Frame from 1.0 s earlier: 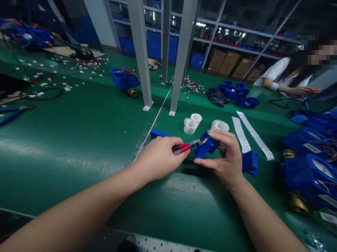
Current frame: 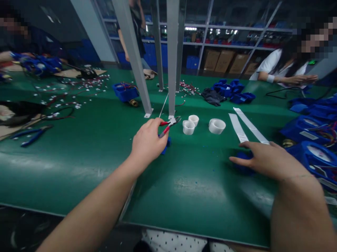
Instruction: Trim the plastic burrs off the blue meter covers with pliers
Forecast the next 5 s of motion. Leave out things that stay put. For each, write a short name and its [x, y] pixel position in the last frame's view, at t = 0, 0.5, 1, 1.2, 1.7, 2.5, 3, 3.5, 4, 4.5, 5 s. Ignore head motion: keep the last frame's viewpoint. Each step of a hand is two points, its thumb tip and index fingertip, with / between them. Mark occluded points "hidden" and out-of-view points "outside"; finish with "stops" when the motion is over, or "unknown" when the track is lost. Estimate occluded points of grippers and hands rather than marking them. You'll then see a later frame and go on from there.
red-handled cutting pliers: [168, 125] [172, 133] [174, 127] [172, 128] [185, 141] [193, 152] stops
blue plastic meter cover: [244, 160] [250, 165] stops
blue plastic meter cover: [166, 145] [177, 148] [204, 147] [219, 144] [217, 146] [198, 153] stops
left hand: [165, 130]/[164, 126] [178, 141]/[174, 142] [183, 134]/[181, 138] [181, 133]/[179, 137] [184, 145]/[186, 138] [178, 153]/[181, 145] [178, 155]/[181, 147] stops
right hand: [228, 157]/[238, 147] [181, 163]/[187, 141] [207, 140]/[193, 135] [229, 129]/[197, 135] [229, 130]/[196, 130] [207, 136]/[185, 144] stops

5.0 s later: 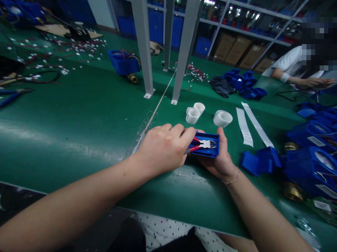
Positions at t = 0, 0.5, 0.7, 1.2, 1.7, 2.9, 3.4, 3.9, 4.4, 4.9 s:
red-handled cutting pliers: [200, 144] [199, 146] [196, 143] [192, 141] [192, 144] [192, 145] [191, 128] stops
blue plastic meter cover: [205, 146] [205, 147] [208, 144] [218, 138] [214, 141] [214, 140] [230, 134] [220, 139] [220, 140] [223, 141]
left hand: [184, 142]/[188, 135] [185, 141]/[186, 137] [182, 135]/[187, 130] [178, 138]/[180, 135] [177, 143]/[179, 140] [179, 144]/[178, 143] [182, 129]/[187, 119] [176, 128]/[181, 119] [177, 130]/[180, 125] [180, 132]/[178, 127]
right hand: [217, 125]/[192, 132] [226, 130]/[188, 135] [225, 149]/[198, 129] [203, 149]/[226, 132] [205, 152]/[221, 140] [205, 153]/[223, 139] [243, 144]/[223, 118] [237, 121]/[204, 130] [236, 123]/[206, 131] [242, 126]/[207, 129]

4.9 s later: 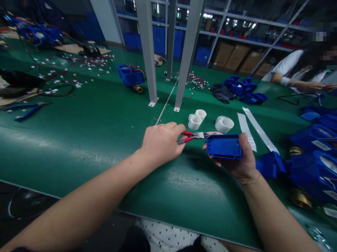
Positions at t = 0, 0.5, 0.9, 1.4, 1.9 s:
red-handled cutting pliers: [192, 137] [194, 139] [193, 140] [193, 141] [181, 122]
blue plastic meter cover: [224, 147] [211, 142] [212, 142] [212, 142] [214, 139]
left hand: [184, 139]/[182, 134] [192, 143]/[188, 145] [192, 144]/[187, 147] [192, 145]/[186, 149] [188, 127]/[185, 131]
right hand: [241, 133]/[209, 135] [201, 157]/[213, 128] [199, 155]/[213, 130] [199, 156]/[214, 130] [203, 153]/[218, 127]

